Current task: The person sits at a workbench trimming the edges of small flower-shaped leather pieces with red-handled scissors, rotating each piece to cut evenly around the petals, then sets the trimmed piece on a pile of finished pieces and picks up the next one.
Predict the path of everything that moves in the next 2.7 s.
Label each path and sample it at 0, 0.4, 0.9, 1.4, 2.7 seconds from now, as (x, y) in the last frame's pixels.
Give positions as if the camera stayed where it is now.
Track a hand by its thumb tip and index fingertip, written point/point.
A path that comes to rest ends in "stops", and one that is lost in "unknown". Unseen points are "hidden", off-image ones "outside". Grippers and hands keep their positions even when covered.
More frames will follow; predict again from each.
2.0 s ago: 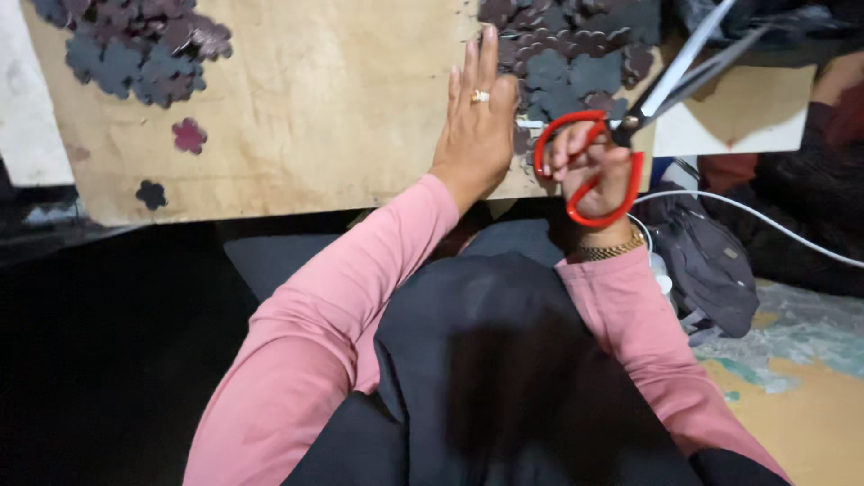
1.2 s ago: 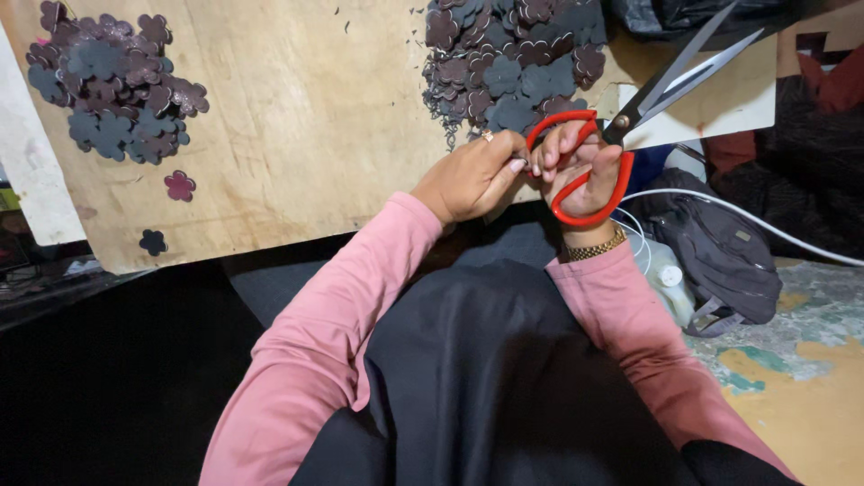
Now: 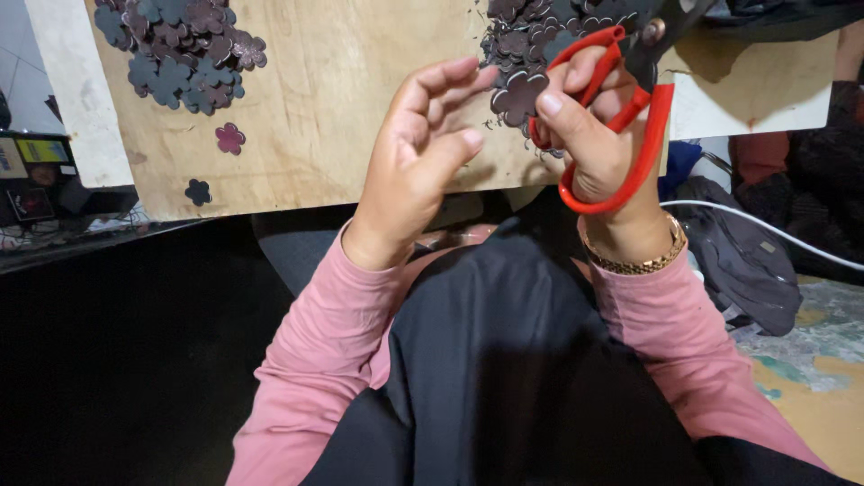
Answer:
red-handled scissors: (641, 57) (603, 82) (591, 83) (605, 82) (598, 107)
dark brown leather flower piece: (520, 99) (492, 117) (493, 132) (490, 126) (496, 131)
left hand: (477, 132)/(474, 66) (480, 127)/(477, 120) (482, 138)/(475, 135) (491, 155)/(474, 93) (484, 146)/(471, 136)
right hand: (544, 103)/(573, 89) (526, 122)/(550, 115) (510, 125)/(535, 115) (521, 117)/(546, 104) (515, 133)/(545, 121)

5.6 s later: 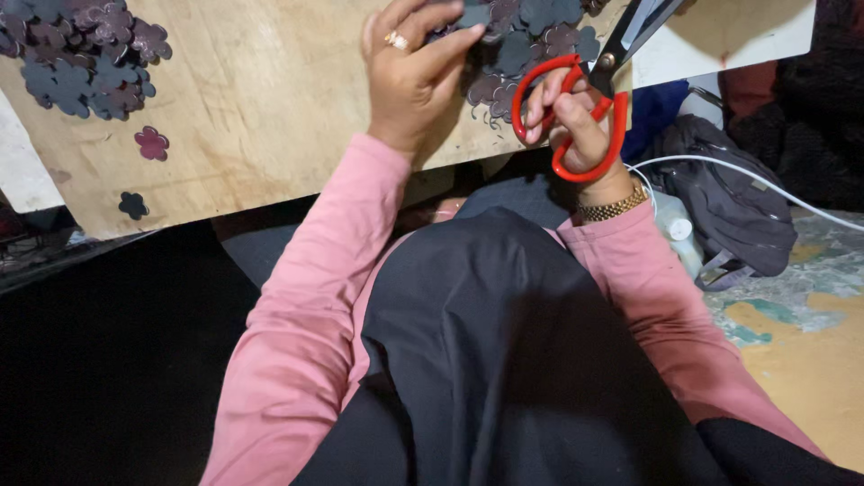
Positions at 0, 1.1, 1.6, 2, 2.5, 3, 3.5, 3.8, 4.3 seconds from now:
red-handled scissors: (603, 70) (604, 61) (608, 58) (524, 0) (464, 46) (468, 61) (417, 149) (409, 150) (401, 148)
dark brown leather flower piece: hidden hidden (433, 23) (443, 37) (367, 96) (356, 107) (354, 93) stops
right hand: (555, 78)/(538, 80) (558, 64)/(542, 68) (555, 55)/(540, 59) (470, 39)/(458, 56) (395, 113)/(410, 83) (401, 119)/(413, 90) (395, 224)/(379, 148) (388, 219)/(376, 160) (388, 202)/(395, 179)

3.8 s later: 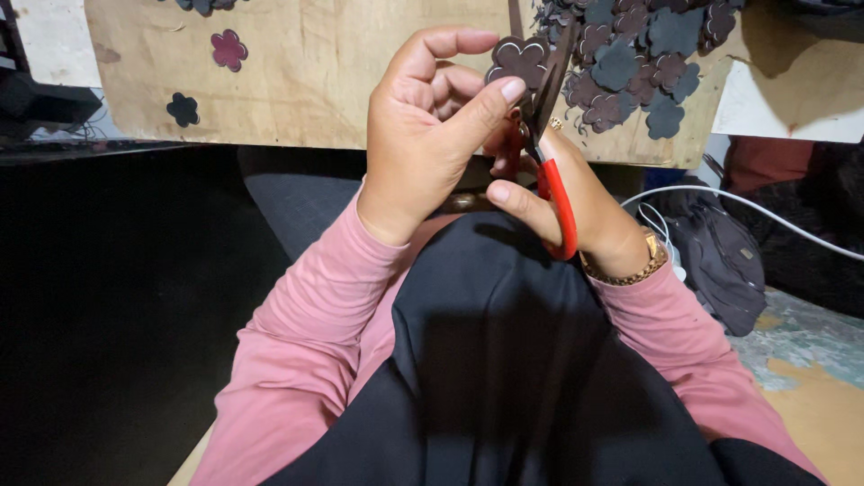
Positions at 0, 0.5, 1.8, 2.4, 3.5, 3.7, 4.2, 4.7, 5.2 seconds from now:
red-handled scissors: (532, 132) (530, 128) (528, 134) (514, 148) (511, 148) (510, 148) (513, 143) (522, 135) (519, 136)
dark brown leather flower piece: (518, 65) (519, 62) (513, 54) (496, 82) (495, 84) (496, 84) (490, 67) (503, 72) (503, 74)
left hand: (509, 92)/(490, 40) (510, 88)/(492, 44) (496, 83)/(496, 95) (481, 98)/(474, 108) (479, 99)/(470, 112) (481, 102)/(471, 111) (476, 81)/(464, 77) (490, 88)/(472, 82) (487, 95)/(469, 90)
right hand: (491, 194)/(488, 134) (513, 175)/(498, 158) (542, 178)/(490, 169) (523, 195)/(487, 174) (528, 193)/(488, 185) (527, 193)/(490, 184) (526, 190)/(488, 177) (512, 191)/(487, 146) (522, 192)/(485, 150)

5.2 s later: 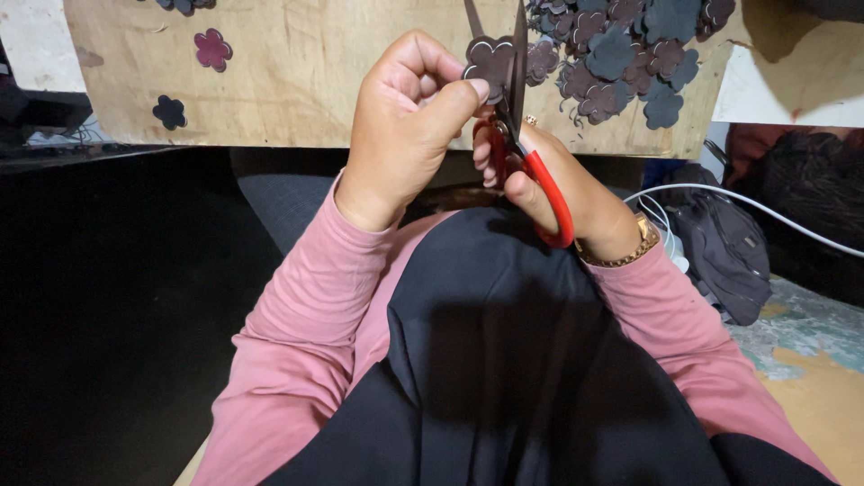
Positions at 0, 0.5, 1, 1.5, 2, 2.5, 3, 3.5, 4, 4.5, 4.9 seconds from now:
red-handled scissors: (510, 130) (512, 131) (514, 133) (549, 109) (519, 126) (519, 129) (516, 133) (632, 77) (661, 72) (649, 82) (652, 67)
dark brown leather flower piece: (491, 65) (495, 72) (498, 74) (485, 59) (498, 66) (505, 73) (498, 75) (514, 94) (502, 105) (517, 104) (526, 108)
left hand: (475, 87)/(458, 82) (480, 92)/(461, 87) (483, 94)/(465, 89) (475, 80)/(455, 70) (483, 89)/(462, 81) (491, 95)/(468, 88) (491, 92)/(475, 80) (507, 108)/(494, 96) (511, 103)/(510, 97) (511, 101)/(521, 96) (518, 107)/(530, 97)
right hand: (513, 188)/(476, 144) (526, 185)/(476, 160) (514, 189)/(486, 155) (545, 150)/(500, 127) (515, 193)/(480, 143) (517, 192)/(485, 137) (514, 192)/(490, 149) (541, 110)/(553, 91) (561, 101)/(582, 86) (545, 109)/(577, 89) (560, 108)/(579, 92)

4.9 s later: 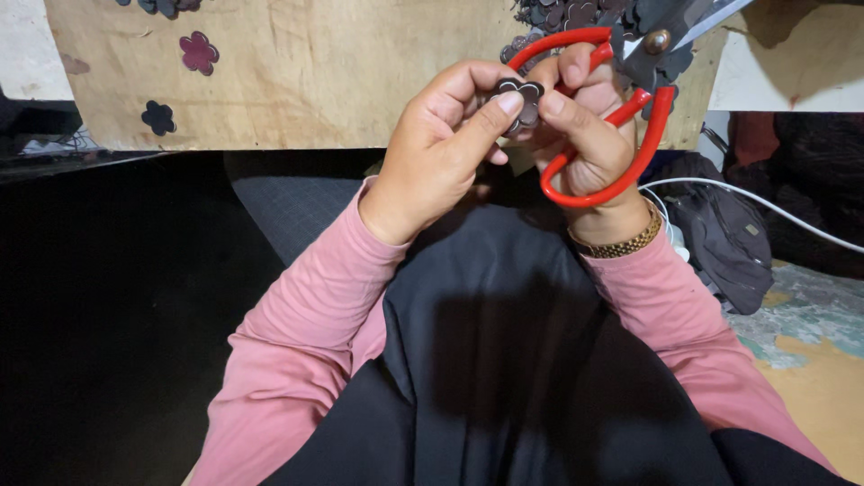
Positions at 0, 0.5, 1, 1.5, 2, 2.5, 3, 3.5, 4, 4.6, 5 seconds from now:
red-handled scissors: (644, 57) (550, 95) (507, 125) (509, 126) (512, 122) (503, 132) (499, 141) (496, 148) (494, 148) (494, 126) (607, 69)
dark brown leather flower piece: (517, 103) (479, 72) (482, 64) (487, 74) (495, 68) (475, 64) (463, 75) (478, 89) (482, 88) (475, 61) (491, 78)
left hand: (509, 102)/(521, 91) (481, 87)/(472, 63) (472, 78)/(455, 43) (479, 87)/(463, 58) (487, 96)/(481, 56) (456, 82)/(422, 32) (443, 87)/(401, 41) (458, 103)/(421, 58) (461, 104)/(417, 71) (458, 80)/(421, 41) (473, 92)/(464, 78)
right hand: (552, 102)/(571, 85) (497, 155)/(502, 117) (468, 193)/(468, 125) (471, 188)/(472, 135) (489, 169)/(488, 152) (500, 185)/(470, 168) (489, 202)/(475, 167) (487, 210)/(470, 172) (491, 203)/(475, 189) (483, 180)/(470, 159) (508, 105)/(529, 80)

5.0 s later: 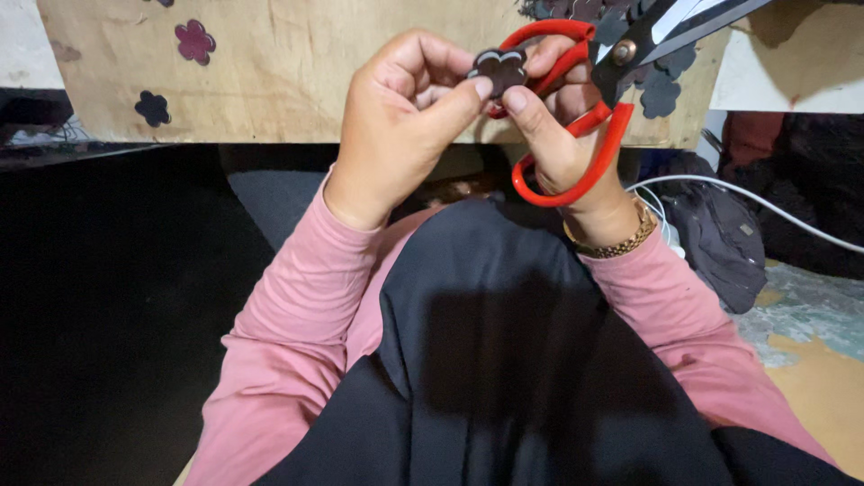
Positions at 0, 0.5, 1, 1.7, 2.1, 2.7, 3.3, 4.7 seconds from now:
red-handled scissors: (614, 65) (609, 68) (622, 71) (637, 87) (592, 87) (509, 107) (503, 118) (507, 115)
dark brown leather flower piece: (497, 72) (497, 80) (495, 78) (515, 98) (481, 53) (465, 50) (475, 60) (490, 52)
left hand: (479, 86)/(470, 71) (485, 90)/(474, 84) (482, 87)/(472, 73) (491, 93)/(501, 86) (471, 73)/(464, 58) (452, 61)/(455, 40) (466, 79)/(440, 36) (480, 84)/(452, 47)
right hand: (513, 100)/(534, 75) (515, 104)/(536, 85) (516, 108)/(546, 81) (535, 124)/(561, 108) (515, 121)/(537, 95) (477, 171)/(468, 116) (475, 182)/(463, 120) (502, 156)/(478, 142)

